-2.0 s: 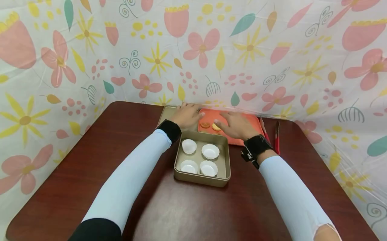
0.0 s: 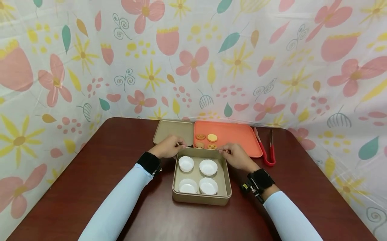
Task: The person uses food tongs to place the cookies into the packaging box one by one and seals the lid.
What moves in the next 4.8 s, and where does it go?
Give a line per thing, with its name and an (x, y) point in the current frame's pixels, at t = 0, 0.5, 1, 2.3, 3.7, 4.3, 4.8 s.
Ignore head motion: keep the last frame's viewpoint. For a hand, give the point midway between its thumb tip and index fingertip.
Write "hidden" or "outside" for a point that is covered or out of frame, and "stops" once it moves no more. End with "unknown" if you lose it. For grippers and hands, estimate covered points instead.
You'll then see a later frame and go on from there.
gold square tin with paper cups: (201, 175) (207, 186) stops
red-handled metal tongs: (265, 147) (265, 147) (265, 147) (265, 147) (275, 145) (273, 133) (256, 135)
left hand: (192, 148) (194, 157) (194, 159) (190, 163) stops
right hand: (224, 151) (228, 159) (229, 162) (278, 148) (288, 155) (286, 141) (270, 141)

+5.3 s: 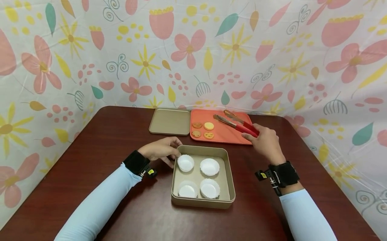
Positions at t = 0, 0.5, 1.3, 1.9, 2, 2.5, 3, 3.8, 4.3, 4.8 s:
red-handled metal tongs: (239, 125) (232, 128) (227, 131) (227, 131) (227, 131) (228, 131) (234, 124) (234, 121) (229, 132) (222, 144)
round yellow cookie: (209, 126) (209, 126) (209, 126) (209, 125) (209, 125) (211, 124) (216, 115) (208, 111) (198, 124) (192, 140)
right hand: (253, 131) (246, 134) (241, 138) (240, 138) (240, 138) (240, 138) (248, 130) (252, 126) (246, 137) (240, 148)

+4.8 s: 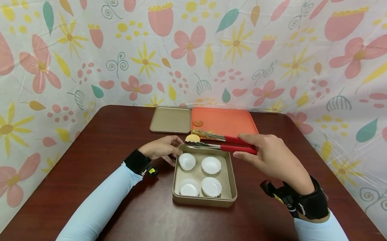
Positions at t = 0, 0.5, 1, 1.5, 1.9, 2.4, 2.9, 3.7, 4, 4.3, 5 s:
red-handled metal tongs: (224, 143) (219, 152) (215, 155) (213, 155) (218, 151) (225, 135) (232, 127) (230, 132) (229, 134) stops
round yellow cookie: (193, 139) (191, 152) (189, 156) (188, 160) stops
right hand: (241, 146) (235, 155) (230, 156) (228, 159) (234, 154) (242, 141) (249, 131) (245, 138) (243, 137) (243, 138) (242, 144)

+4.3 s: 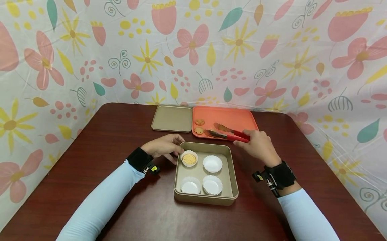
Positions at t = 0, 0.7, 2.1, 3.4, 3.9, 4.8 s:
red-handled metal tongs: (230, 134) (231, 135) (234, 132) (245, 141) (243, 151) (238, 157)
golden pretzel-shaped cookie: (211, 132) (212, 132) (216, 127) (217, 136) (215, 149) (215, 158)
right hand: (245, 137) (244, 143) (246, 137) (261, 145) (259, 155) (252, 158)

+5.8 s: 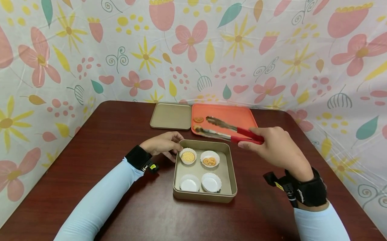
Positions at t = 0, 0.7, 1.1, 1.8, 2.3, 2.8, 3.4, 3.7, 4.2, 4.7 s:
red-handled metal tongs: (233, 134) (230, 123) (226, 119) (219, 121) (216, 123) (216, 124) (220, 120) (226, 118) (232, 123) (238, 137)
brown pretzel-shaped cookie: (198, 120) (198, 120) (198, 120) (198, 120) (198, 120) (200, 119) (204, 115) (207, 113) (209, 117) (211, 133)
right hand: (249, 142) (243, 129) (239, 129) (232, 129) (229, 132) (229, 132) (234, 128) (237, 124) (246, 129) (253, 140)

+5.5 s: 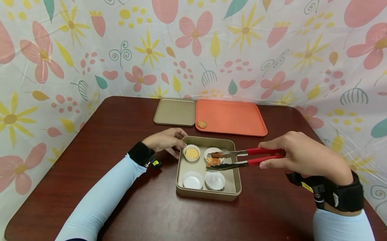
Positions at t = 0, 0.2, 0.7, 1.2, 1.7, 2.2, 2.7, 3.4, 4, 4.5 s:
red-handled metal tongs: (247, 157) (247, 160) (243, 164) (242, 165) (242, 165) (240, 145) (230, 121) (226, 120) (224, 126) (224, 127)
brown pretzel-shaped cookie: (215, 162) (215, 165) (214, 172) (213, 174) (211, 182) stops
right hand: (265, 159) (264, 161) (261, 166) (259, 167) (259, 167) (258, 147) (247, 129) (240, 123) (238, 132) (237, 133)

